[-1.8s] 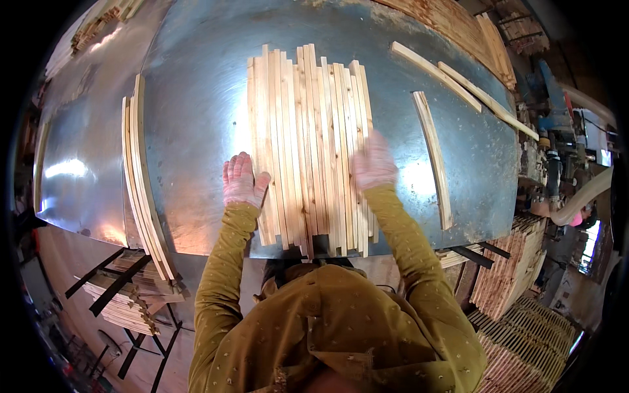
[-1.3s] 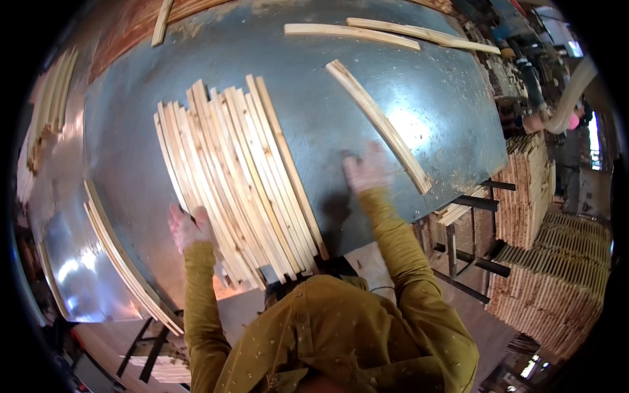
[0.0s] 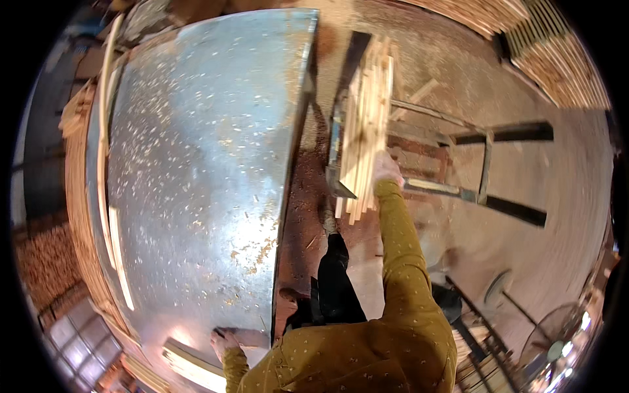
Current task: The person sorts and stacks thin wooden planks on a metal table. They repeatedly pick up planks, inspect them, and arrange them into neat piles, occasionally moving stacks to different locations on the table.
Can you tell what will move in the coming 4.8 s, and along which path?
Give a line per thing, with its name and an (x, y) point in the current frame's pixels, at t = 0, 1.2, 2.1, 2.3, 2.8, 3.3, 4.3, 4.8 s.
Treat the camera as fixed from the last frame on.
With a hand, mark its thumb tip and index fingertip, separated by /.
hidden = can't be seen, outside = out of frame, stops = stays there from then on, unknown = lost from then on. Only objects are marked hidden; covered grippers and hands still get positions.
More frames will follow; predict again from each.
thin wooden plank: (195, 354) (151, 293) (179, 343) (182, 358) hidden hidden hidden hidden
orange-tinted wooden plank: (120, 257) (120, 257) (148, 297) (153, 297) (162, 314) (170, 306) (152, 272) (166, 286)
pale wooden plank: (103, 138) (103, 138) (167, 272) (186, 297) (194, 324) (191, 337) (205, 344) (205, 344)
yellowish wooden plank: hidden (129, 57) (129, 57) (129, 57) (129, 57) (129, 57) (134, 61) (148, 269)
left hand: (228, 332)/(215, 329) (173, 287)/(180, 284) (226, 341)/(220, 347) (225, 359)/(214, 367) (209, 324)/(213, 316) (196, 336)/(190, 335) (169, 284)/(180, 292) (176, 291)/(180, 293)
right hand: (382, 156)/(386, 157) (149, 255)/(137, 239) (162, 287)/(153, 267) (164, 299)/(170, 285) (166, 313)/(177, 314) (181, 305)/(196, 301) (133, 80)/(127, 83) (122, 261)/(134, 254)

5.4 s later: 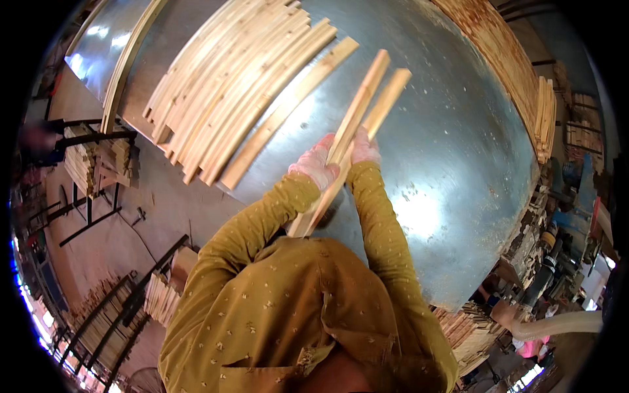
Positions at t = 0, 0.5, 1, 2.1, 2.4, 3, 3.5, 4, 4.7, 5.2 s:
wide bundle of wooden planks: (231, 88) (231, 88) (233, 75) (240, 66) outside (265, 25) (263, 34) (238, 66) (225, 55) (225, 55)
orange-tinted wooden plank: (344, 138) (141, 47) (145, 35) hidden hidden hidden hidden hidden hidden hidden
yellowish wooden plank: (361, 140) (289, 106) (284, 96) (285, 72) hidden hidden hidden hidden hidden hidden
tan wooden plank: hidden hidden hidden hidden hidden hidden hidden (308, 85) (316, 93) (353, 144)
pale wooden plank: hidden hidden hidden hidden hidden hidden hidden hidden (278, 64) (302, 80)
left hand: (333, 168)/(325, 137) (134, 82)/(131, 62) (157, 73)/(143, 59) (224, 28)/(221, 24) unknown
right hand: (350, 121)/(359, 127) (293, 99)/(344, 94) (297, 87)/(327, 93) (297, 53)/(315, 53) outside (288, 88)/(298, 67) (300, 66)/(327, 62) (296, 87)/(318, 88) (309, 93)/(323, 99) (349, 141)/(354, 152)

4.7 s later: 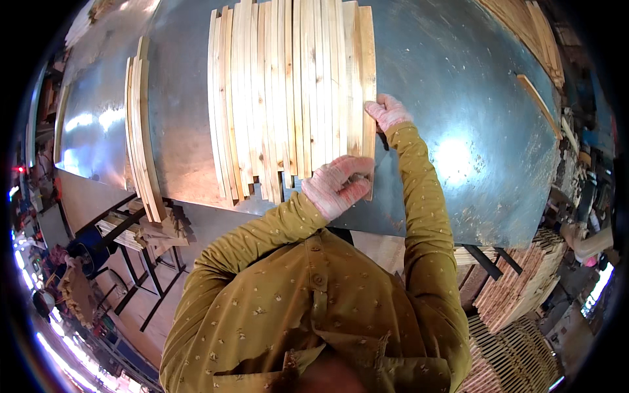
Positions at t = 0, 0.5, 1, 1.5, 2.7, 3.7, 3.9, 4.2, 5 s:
wide bundle of wooden planks: (285, 98) (285, 98) (295, 94) (282, 91) (89, 130) (94, 114) stops
narrow stack of wooden planks: (140, 133) (140, 133) (140, 133) (143, 127) (79, 153) hidden hidden hidden hidden
tan wooden plank: (368, 98) (420, 137) (346, 89) hidden hidden hidden hidden hidden hidden
pale wooden plank: (352, 93) (357, 93) (239, 78) (143, 113) hidden hidden hidden hidden hidden
light wooden plank: hidden hidden hidden hidden (225, 3) (479, 41) (489, 56) (472, 35) (465, 73)
wooden plank with dark knot: hidden hidden hidden hidden hidden (567, 97) (567, 97) (567, 97) (534, 90)
pair of reddish wooden planks: hidden hidden hidden hidden hidden (553, 104) (553, 104) (553, 104) (531, 102)
left hand: (366, 188)/(372, 167) (372, 134)/(373, 102) (254, 54)/(217, 28) (165, 115)/(137, 115) (90, 198)/(73, 199) (253, 125)/(243, 94) (353, 137)/(344, 102) (404, 99)/(397, 88) (403, 88)/(398, 83)
right hand: (365, 103)/(373, 101) (419, 137)/(422, 143) (342, 106)/(355, 89) outside (115, 128)/(128, 104) (426, 51)/(438, 38) (396, 40)/(408, 45) (405, 27)/(405, 26) (490, 94)/(492, 87)

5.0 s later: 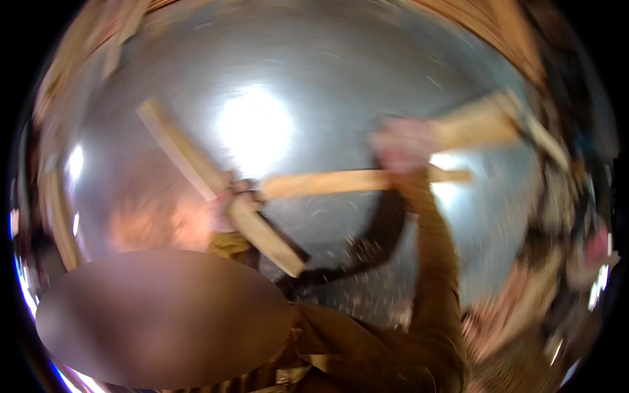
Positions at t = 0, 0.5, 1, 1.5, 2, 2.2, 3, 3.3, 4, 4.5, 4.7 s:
light wooden plank: (218, 192) (139, 266) (129, 275) (127, 297) (125, 274) (128, 253) (137, 265) (152, 238) (129, 222) (137, 225) (128, 243)
wooden plank with dark knot: (457, 128) (198, 219) (220, 259) (145, 282) (130, 272) (128, 257) (135, 272) (148, 248) hidden hidden hidden
tan wooden plank: (364, 181) (364, 181) (283, 273) (218, 188) (182, 207) (172, 212) (177, 218) (184, 212) hidden hidden hidden
pair of reddish wooden planks: (472, 136) (251, 184) (251, 184) (251, 184) (251, 184) (251, 178) (197, 208) (189, 194) (189, 220) (179, 195) (190, 195)
left hand: (226, 186)/(231, 173) (146, 224)/(172, 221) (142, 229)/(159, 223) (177, 267)/(173, 240) (169, 245)/(183, 235) (166, 241)/(175, 232) (169, 258)/(182, 219) (191, 243)/(191, 214) (157, 241)/(134, 226) (168, 246)/(145, 229) (146, 252)/(149, 232)
right hand: (398, 136)/(409, 121) (260, 259)/(278, 237) (295, 309)/(306, 289) (199, 231)/(202, 230) (201, 276)/(211, 247) (241, 255)/(273, 224) (204, 256)/(197, 233) (186, 257)/(207, 224) (195, 268)/(198, 245) (187, 248)/(200, 232) (200, 252)/(209, 233)

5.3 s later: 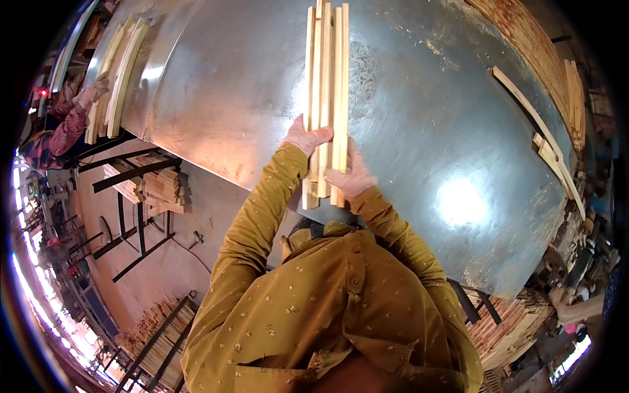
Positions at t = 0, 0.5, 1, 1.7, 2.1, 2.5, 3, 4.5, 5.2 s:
light wooden plank: (309, 103) (288, 99) (266, 105) (242, 90) (242, 90) (242, 90) (261, 101) hidden hidden
wooden plank with dark knot: hidden (310, 97) (314, 61) (314, 61) (314, 61) (314, 61) (314, 61) hidden hidden
tan wooden plank: hidden (301, 82) (297, 60) (297, 60) (297, 60) (297, 60) hidden hidden hidden
pair of reddish wooden planks: (340, 103) (355, 90) (348, 97) (297, 1) (367, 13) (347, 14) (286, 44) hidden hidden
light wooden plank: hidden hidden hidden (268, 39) (211, 7) outside hidden hidden hidden
loose bunch of wooden planks: (555, 167) (555, 167) (555, 167) (555, 167) (555, 167) (555, 167) (555, 167) (548, 161) (494, 137)
left hand: (331, 129)/(317, 114) (285, 109)/(279, 105) (257, 97)/(258, 97) (306, 147)/(307, 125) (201, 51)/(201, 55) (258, 79)/(234, 66) (259, 109)/(272, 106) (545, 121)/(544, 98) (463, 198)/(456, 163)
right hand: (325, 169)/(344, 138) (351, 155)/(356, 136) (356, 155)/(362, 136) (325, 131)/(326, 115) (367, 132)/(366, 130) (340, 135)/(356, 123) (304, 142)/(325, 111) (547, 170)/(547, 189) (483, 179)/(497, 161)

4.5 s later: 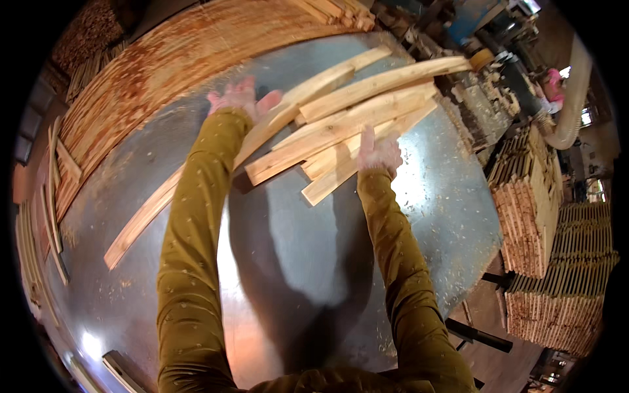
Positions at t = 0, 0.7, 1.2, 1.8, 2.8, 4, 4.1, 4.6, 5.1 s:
loose bunch of wooden planks: (354, 123) (234, 273) (213, 312) (183, 335) (202, 290) stops
thin wooden plank: (162, 196) (162, 196) (162, 196) (95, 258) (126, 290) (161, 381) (161, 383) outside outside
small bunch of wooden planks: hidden hidden hidden (161, 330) (153, 326) (169, 386) (168, 391) (166, 390) outside
left hand: (283, 104)/(253, 80) (295, 340)/(252, 324) (244, 373)/(223, 353) (87, 289)/(83, 280) (159, 331)/(150, 321) outside outside outside outside
right hand: (369, 130)/(403, 136) (276, 324)/(272, 280) (210, 351)/(209, 313) outside/(237, 380) (235, 350)/(220, 322) outside/(185, 382) outside/(179, 386) outside/(188, 387) outside

